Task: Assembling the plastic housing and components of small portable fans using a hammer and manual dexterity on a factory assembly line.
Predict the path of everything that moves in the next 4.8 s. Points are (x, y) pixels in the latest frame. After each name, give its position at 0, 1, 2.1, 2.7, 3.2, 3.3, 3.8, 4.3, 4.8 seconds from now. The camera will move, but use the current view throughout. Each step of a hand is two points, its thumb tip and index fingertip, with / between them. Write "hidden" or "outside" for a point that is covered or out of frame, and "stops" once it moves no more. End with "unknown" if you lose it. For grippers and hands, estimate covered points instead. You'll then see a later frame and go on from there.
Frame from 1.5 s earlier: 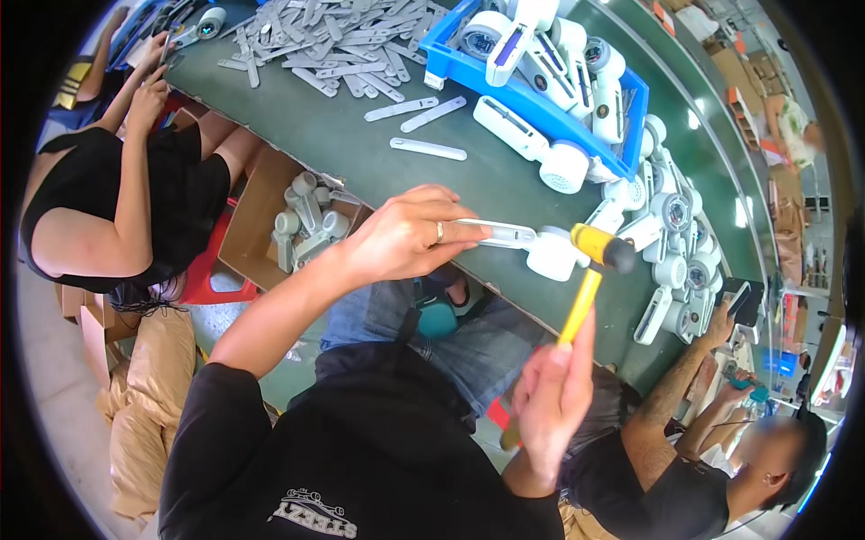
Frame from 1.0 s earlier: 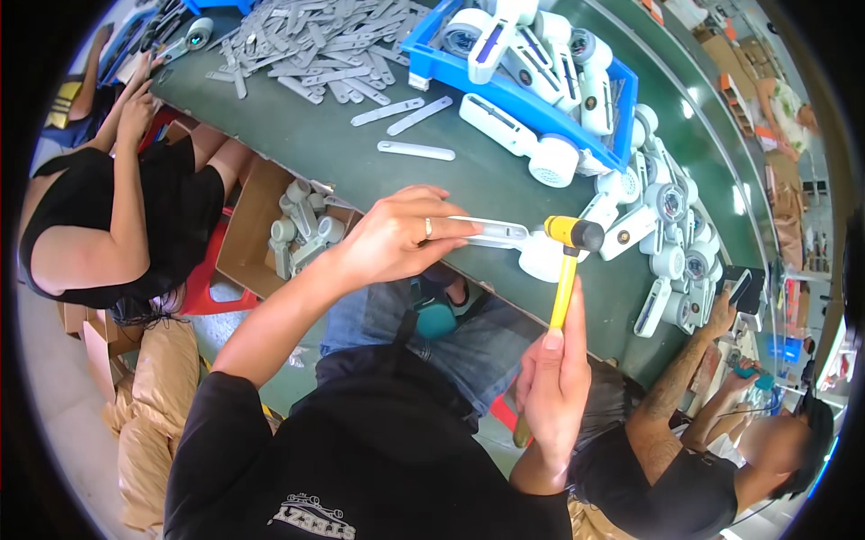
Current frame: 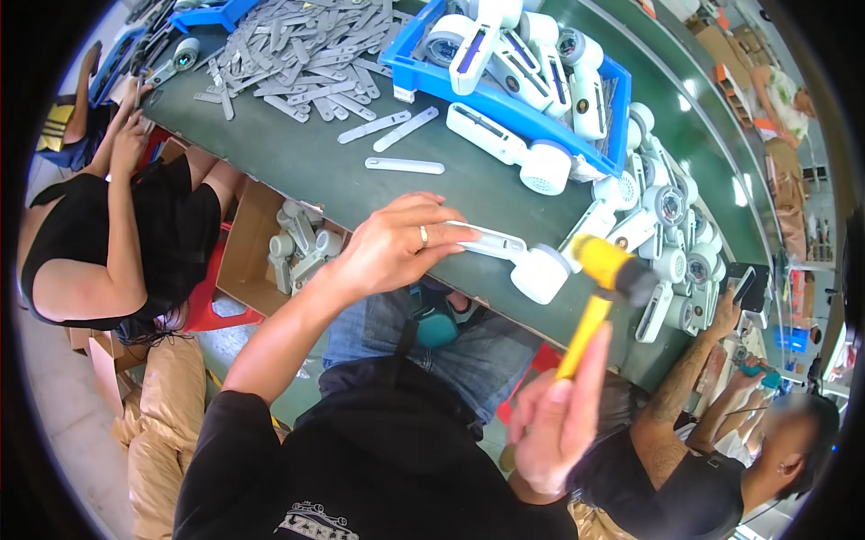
yellow mallet: (592, 321) (489, 286) (601, 274) (645, 295) (644, 289) (646, 285) (581, 238) (585, 233) (585, 243)
gray plastic cover strip: (404, 166) (404, 166) (400, 174) (578, 272) (579, 268) (579, 266) (527, 246) (531, 252) (533, 252)
left hand: (452, 250)/(476, 224) (460, 246)/(446, 138) (395, 177)/(394, 170) (520, 277)/(529, 261) (509, 277)/(517, 261) (511, 281)/(523, 258) (504, 255)/(519, 216) (502, 255)/(509, 241) (500, 262)/(532, 256)
right hand: (555, 384)/(585, 327) (472, 337)/(490, 275) (557, 290)/(567, 263) (593, 299)/(589, 284) (603, 293)/(595, 278) (601, 289)/(593, 274) (550, 259)/(544, 249) (549, 258)/(543, 243) (543, 257)/(528, 248)

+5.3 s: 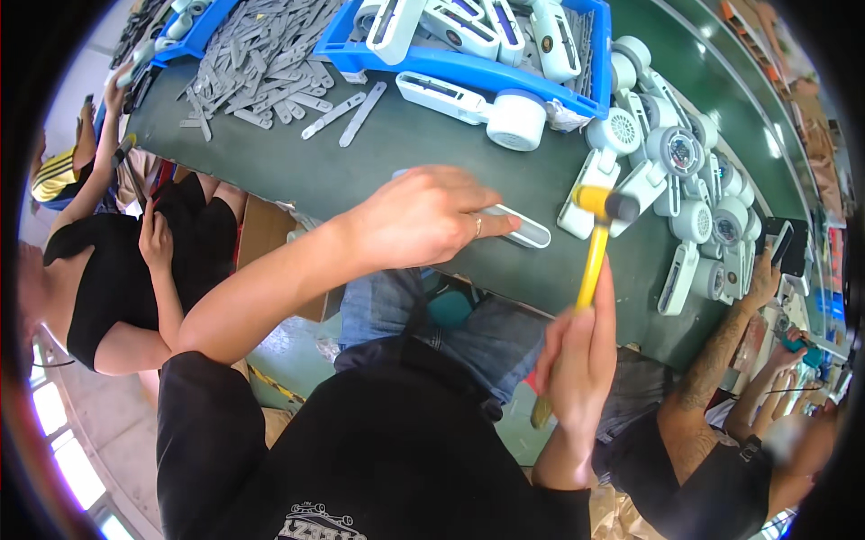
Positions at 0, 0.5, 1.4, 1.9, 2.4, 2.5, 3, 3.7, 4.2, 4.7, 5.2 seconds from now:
yellow mallet: (595, 259) (561, 281) (538, 269) (485, 227) (445, 238) (473, 247) (422, 236) (717, 321) (659, 269) (610, 248) (570, 329)
white handheld fan: (493, 216) (499, 216) (436, 203) (437, 182) (436, 182) (437, 183) (453, 188) (304, 236) hidden hidden hidden
white handheld fan: (683, 263) (683, 263) (683, 263) (683, 263) (683, 263) (683, 263) (683, 263) (623, 251) (574, 243) (512, 233) (490, 235)
gray plastic cover strip: (520, 227) (525, 228) (418, 229) (421, 191) (403, 196) (414, 194) (426, 196) hidden hidden hidden hidden
gray plastic cover strip: (334, 115) (334, 115) (334, 115) (334, 115) (334, 115) (334, 115) (334, 115) (334, 115) (334, 115) (350, 112) (462, 285)
left hand: (476, 228)/(511, 220) (476, 230)/(512, 224) (405, 246)/(413, 220) (399, 219)/(405, 194) (403, 217)/(377, 136) (405, 219)/(369, 125) (408, 218)/(379, 132) (293, 268)/(286, 257) (290, 254)/(286, 242) (357, 127)/(352, 112) (449, 285)/(448, 269)
right hand: (584, 302)/(593, 257) (556, 341)/(577, 293) (529, 319)/(546, 264) (491, 292)/(513, 232) (461, 296)/(483, 229) (456, 307)/(469, 237) (425, 295)/(454, 225) (690, 308)/(704, 307) (629, 294)/(621, 275) (582, 254)/(570, 249) (519, 332)/(532, 292)

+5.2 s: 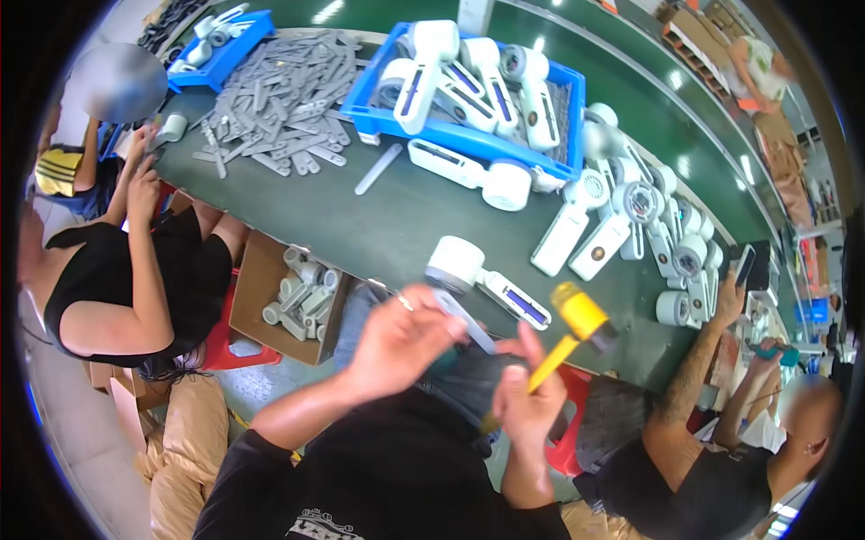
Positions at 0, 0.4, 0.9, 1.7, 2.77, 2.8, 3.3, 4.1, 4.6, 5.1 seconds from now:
yellow mallet: (554, 358) (650, 373) (625, 337) (562, 282) (579, 340) (574, 344) (579, 360) (577, 312) (495, 297) (532, 256)
white handheld fan: (484, 281) (478, 276) (499, 282) (498, 282) (499, 283) (499, 283) (503, 284) (445, 241) (461, 247) (472, 252)
gray plastic cover strip: (465, 320) (615, 340) (578, 316) (513, 289) (529, 296) (529, 297) (533, 299) (423, 281) (418, 255) (425, 261)
left hand: (451, 324)/(449, 310) (532, 335)/(555, 308) (497, 311)/(521, 267) (490, 293)/(499, 277) (489, 297)/(513, 291) (488, 297)/(512, 291) (494, 299)/(515, 290) (422, 283)/(440, 250) (431, 267)/(423, 180) (433, 273)/(418, 185)
right hand: (509, 364)/(519, 329) (617, 362)/(609, 345) (580, 339)/(581, 317) (534, 297)/(529, 286) (578, 367)/(585, 332) (572, 374)/(577, 339) (552, 385)/(566, 347) (554, 345)/(564, 310) (497, 347)/(510, 293) (495, 285)/(518, 251)

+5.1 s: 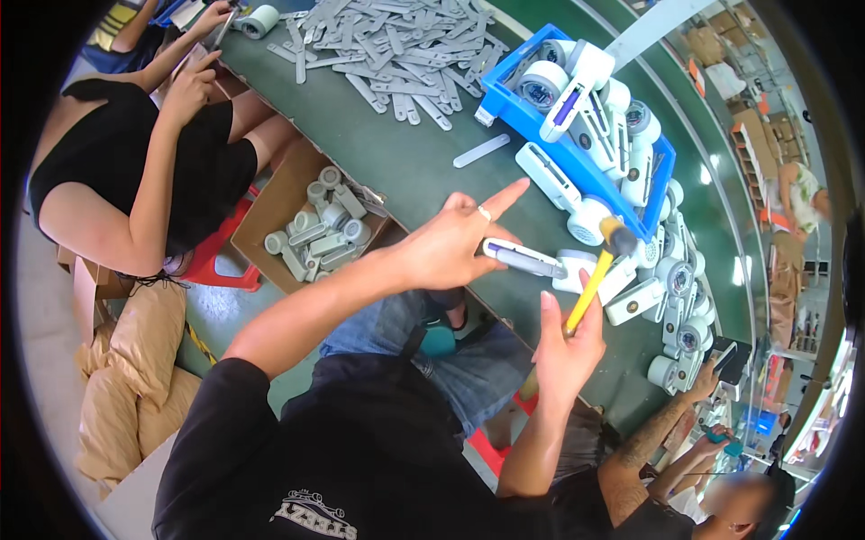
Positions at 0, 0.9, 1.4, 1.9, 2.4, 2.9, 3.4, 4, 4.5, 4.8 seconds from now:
yellow mallet: (591, 288) (637, 379) (602, 312) (594, 312) (597, 307) (591, 306) (593, 309) (589, 377) (584, 373) (602, 371)
white handheld fan: (547, 265) (562, 296) (541, 285) (548, 302) (541, 297) (549, 297) (546, 293) (548, 293) (551, 295) (546, 306)
gray plastic cover strip: (524, 262) (615, 362) (554, 308) (557, 314) (552, 308) (557, 302) (554, 302) (563, 312) (566, 313) (555, 324)
left hand: (495, 267)/(522, 182) (545, 338)/(564, 326) (536, 301)/(575, 272) (536, 307)/(554, 294) (531, 305)/(547, 292) (530, 305)/(562, 310) (528, 302)/(560, 308) (537, 302)/(563, 307) (542, 306)/(563, 307) (542, 313)/(557, 311)
right hand: (550, 300)/(579, 277) (605, 383)/(604, 378) (572, 325)/(570, 318) (566, 325)/(569, 315) (567, 315)/(553, 309) (566, 309)/(553, 303) (569, 313)/(552, 304) (579, 401)/(594, 370) (559, 392)/(580, 363) (581, 397)/(600, 368)

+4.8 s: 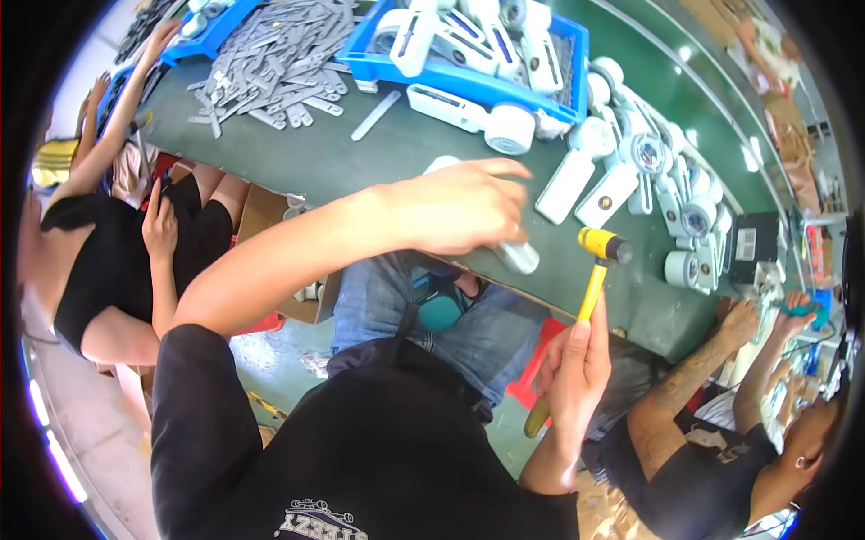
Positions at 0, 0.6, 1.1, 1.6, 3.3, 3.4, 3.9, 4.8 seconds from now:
yellow mallet: (593, 289) (550, 238) (552, 242) (475, 236) (503, 240) (523, 233) (559, 221) (549, 224)
white handheld fan: (497, 236) (478, 185) (476, 191) (468, 193) hidden hidden hidden hidden
white handheld fan: hidden hidden hidden hidden (425, 177) (432, 184) (487, 202) (460, 202)
gray plastic cover strip: (516, 252) (450, 193) (451, 200) (431, 206) hidden hidden hidden hidden
left hand: (495, 245)/(514, 237) (427, 222)/(438, 199) (430, 224)/(441, 202) (431, 229)/(400, 141) (426, 230)/(464, 227) (454, 231)/(486, 229) (333, 199)/(341, 186) (373, 124)/(372, 115)
right hand: (576, 326)/(593, 286) (528, 289)/(553, 233) (524, 283)/(546, 230) (484, 296)/(500, 240) (457, 270)/(480, 232) (474, 260)/(492, 225) (531, 247)/(538, 226) (521, 248)/(533, 215)

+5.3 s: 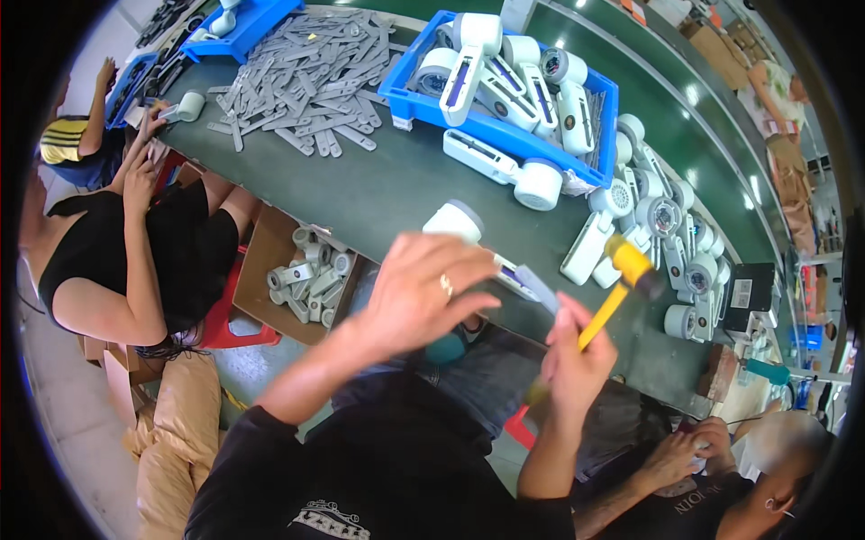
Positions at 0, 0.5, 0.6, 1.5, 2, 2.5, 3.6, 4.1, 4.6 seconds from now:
yellow mallet: (605, 310) (561, 259) (564, 261) (597, 315) (556, 328) (567, 331) (555, 306) (567, 321) (537, 297)
white handheld fan: (484, 254) (498, 265) (494, 266) (496, 257) (501, 262) (497, 263) (504, 267) (512, 262) (518, 263)
gray plastic cover strip: (538, 289) (512, 272) (510, 272) (528, 279) (531, 281) (510, 316) (473, 264) (478, 260) (487, 260)
left hand: (488, 305)/(494, 267) (488, 279)/(498, 258) (488, 279)/(497, 261) (496, 277)/(517, 271) (499, 280)/(519, 274) (489, 296)/(511, 291) (455, 281)/(476, 265) stops
right hand: (552, 312)/(551, 295) (529, 279)/(532, 263) (531, 279)/(538, 264) (583, 342)/(588, 307) (553, 373)/(570, 331) (556, 368)/(573, 327) (541, 363)/(574, 311) (546, 373)/(579, 322) (544, 345)/(567, 303)

